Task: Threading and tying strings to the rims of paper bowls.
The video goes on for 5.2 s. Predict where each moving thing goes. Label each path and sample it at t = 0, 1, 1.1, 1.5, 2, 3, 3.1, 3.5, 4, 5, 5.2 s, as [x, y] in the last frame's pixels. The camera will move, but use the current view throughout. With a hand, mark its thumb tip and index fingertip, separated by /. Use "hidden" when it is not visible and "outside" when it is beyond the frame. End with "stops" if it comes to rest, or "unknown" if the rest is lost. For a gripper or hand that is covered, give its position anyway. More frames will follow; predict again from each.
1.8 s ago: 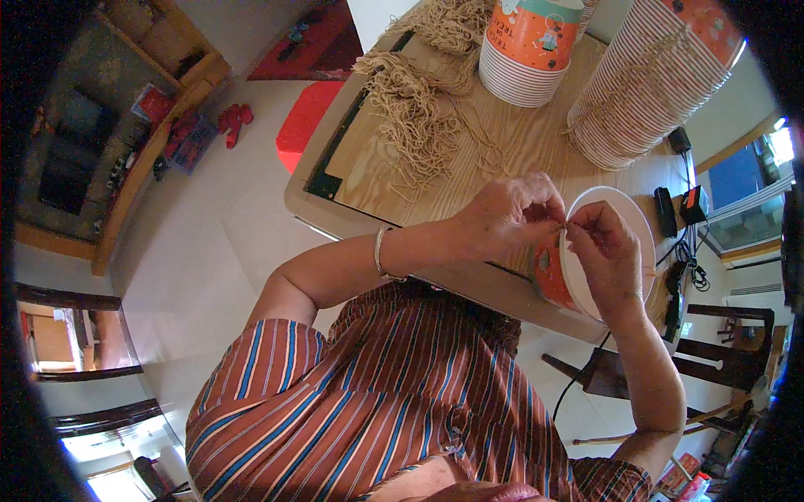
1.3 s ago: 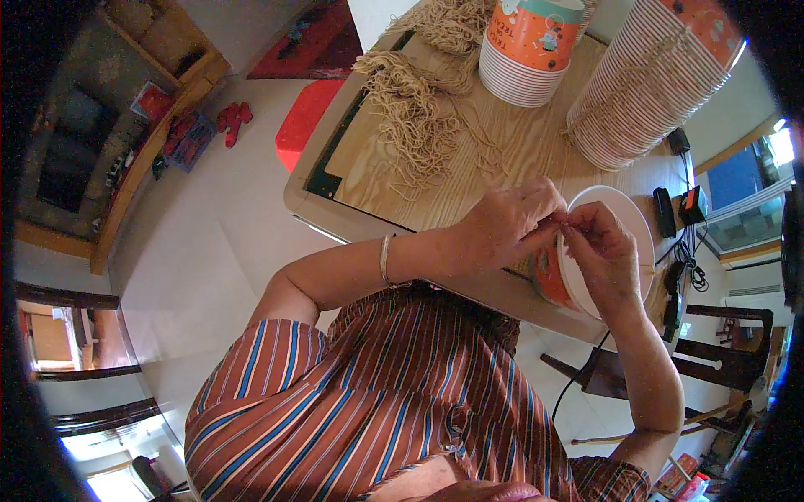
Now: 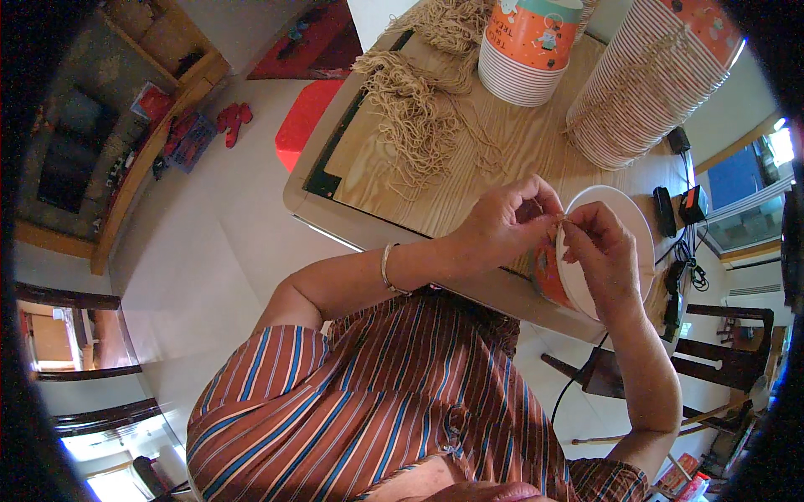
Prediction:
tan twine string: [562, 220] [567, 219] [567, 220] [573, 222] [573, 232] [572, 259] [572, 259] [563, 240] [563, 229] [558, 232] [564, 227]
left hand: [558, 229]/[554, 214] [559, 228]/[558, 209] [562, 232]/[561, 210] [563, 220]/[559, 216] [558, 223]/[555, 218] [561, 276]/[566, 265] [560, 277]/[566, 267] [557, 274]/[557, 260] [554, 235]/[557, 218] [557, 240]/[560, 209] [560, 238]/[560, 219]
right hand: [568, 229]/[570, 225] [574, 226]/[571, 229] [570, 228]/[569, 228] [579, 226]/[578, 225] [585, 227]/[580, 225] [570, 243]/[567, 253] [570, 244]/[568, 253] [573, 231]/[571, 237] [576, 229]/[573, 234] [565, 235]/[564, 238] [571, 229]/[571, 233]

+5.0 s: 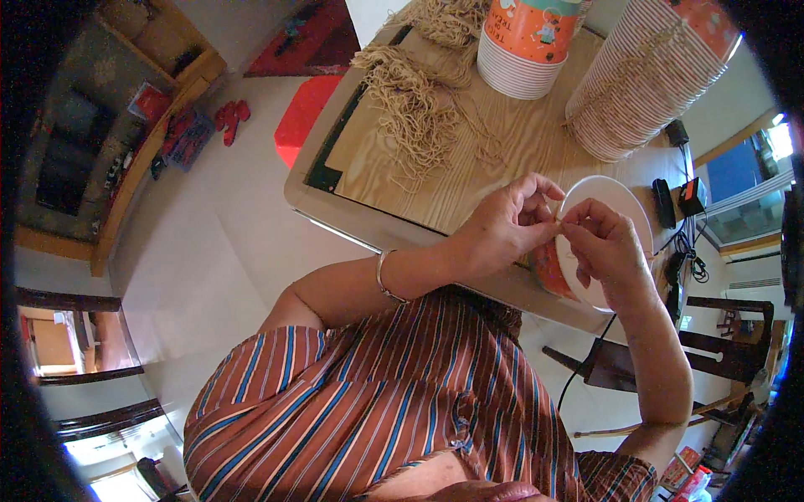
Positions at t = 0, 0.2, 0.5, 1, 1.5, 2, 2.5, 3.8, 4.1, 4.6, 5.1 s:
left hand: [558, 230]/[560, 199] [560, 228]/[560, 209] [559, 224]/[557, 215] [557, 224]/[553, 215] [563, 221]/[558, 207] [555, 224]/[554, 212] [553, 223]/[554, 212] [535, 236]/[546, 220] [535, 228]/[541, 217] [541, 232]/[546, 220] [540, 249]/[549, 237]
right hand: [565, 225]/[564, 228] [571, 219]/[571, 223] [571, 218]/[571, 223] [572, 227]/[575, 224] [572, 225]/[569, 212] [575, 223]/[570, 224] [572, 227]/[567, 226] [570, 225]/[568, 228] [571, 225]/[568, 233] [569, 232]/[572, 233] [560, 234]/[563, 234]

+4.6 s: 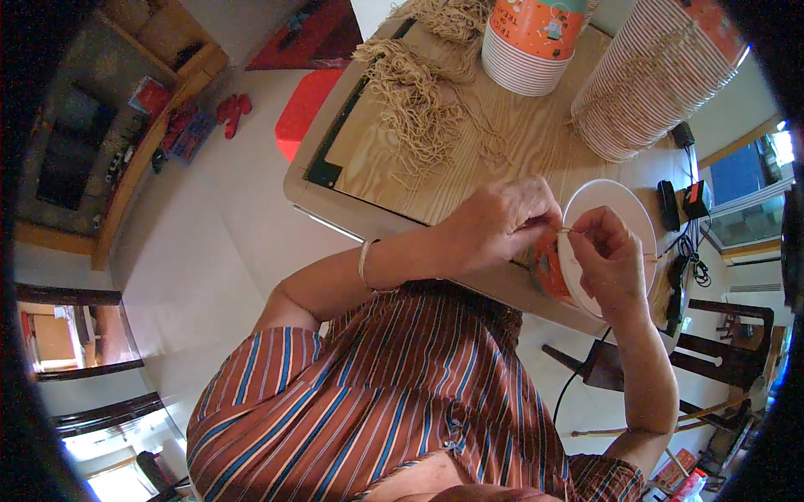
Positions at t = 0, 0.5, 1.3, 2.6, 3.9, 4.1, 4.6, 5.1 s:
left hand: [545, 233]/[550, 221] [543, 251]/[553, 238] [538, 244]/[543, 232] [565, 217]/[567, 206] [574, 228]/[572, 224] [580, 231]/[578, 229] [573, 213]/[571, 202] [564, 229]/[563, 215]
right hand: [573, 234]/[576, 235] [564, 235]/[567, 236] [584, 221]/[579, 227] [569, 238]/[570, 234] [575, 236]/[572, 226] [574, 235]/[574, 225] [575, 226]/[574, 229] [577, 227]/[574, 231]

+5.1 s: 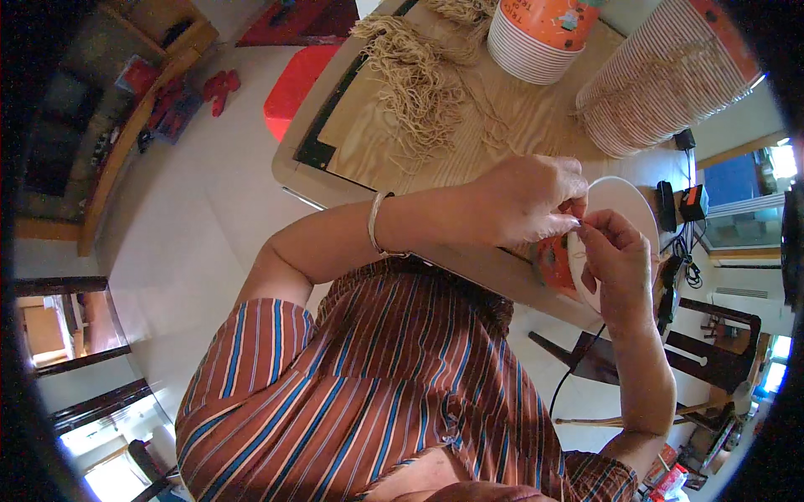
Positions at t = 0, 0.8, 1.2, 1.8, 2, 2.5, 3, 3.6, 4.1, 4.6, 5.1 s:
left hand: [572, 227]/[572, 212] [568, 221]/[568, 212] [568, 221]/[569, 214] [571, 220]/[572, 207] [567, 220]/[578, 204] [561, 242]/[575, 226] [565, 239]/[571, 222] [563, 216]/[567, 206] [565, 216]/[568, 209] [567, 225]/[583, 214] [550, 230]/[563, 219]

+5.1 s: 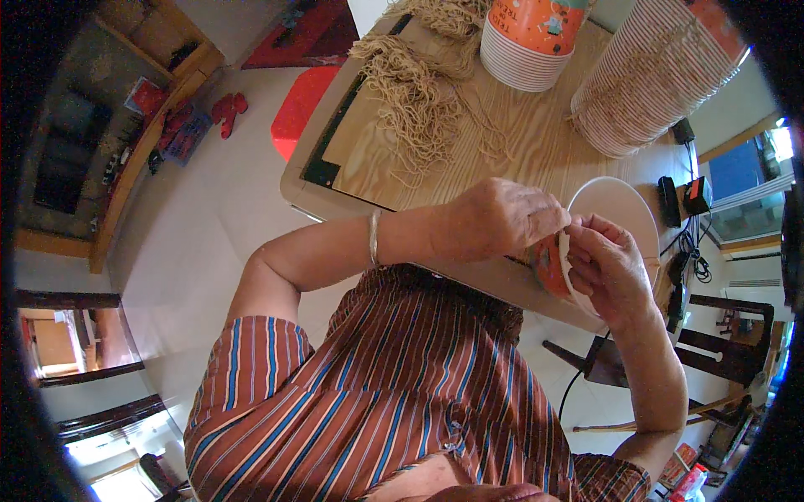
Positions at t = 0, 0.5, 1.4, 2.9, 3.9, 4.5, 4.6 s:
left hand: [546, 233]/[558, 221] [551, 228]/[557, 213] [543, 239]/[549, 226] [548, 231]/[549, 221] [550, 225]/[550, 219] [556, 218]/[555, 216] [555, 216]/[555, 213]

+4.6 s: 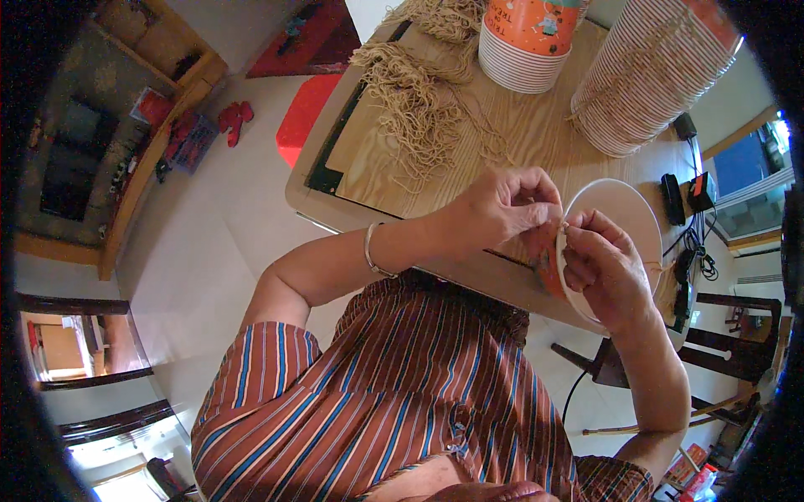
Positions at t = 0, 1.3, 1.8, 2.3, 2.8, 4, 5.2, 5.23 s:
left hand: [554, 217]/[554, 214] [555, 223]/[552, 214] [562, 229]/[557, 217] [549, 213]/[555, 211] [560, 205]/[567, 200] [560, 232]/[558, 222] [518, 163]/[531, 160] [516, 159]/[529, 157]
right hand: [579, 229]/[577, 229] [572, 229]/[574, 231] [573, 229]/[576, 231] [571, 232]/[569, 229] [571, 233]/[573, 222] [586, 245]/[589, 234] [568, 240]/[569, 242] [569, 240]/[570, 241]

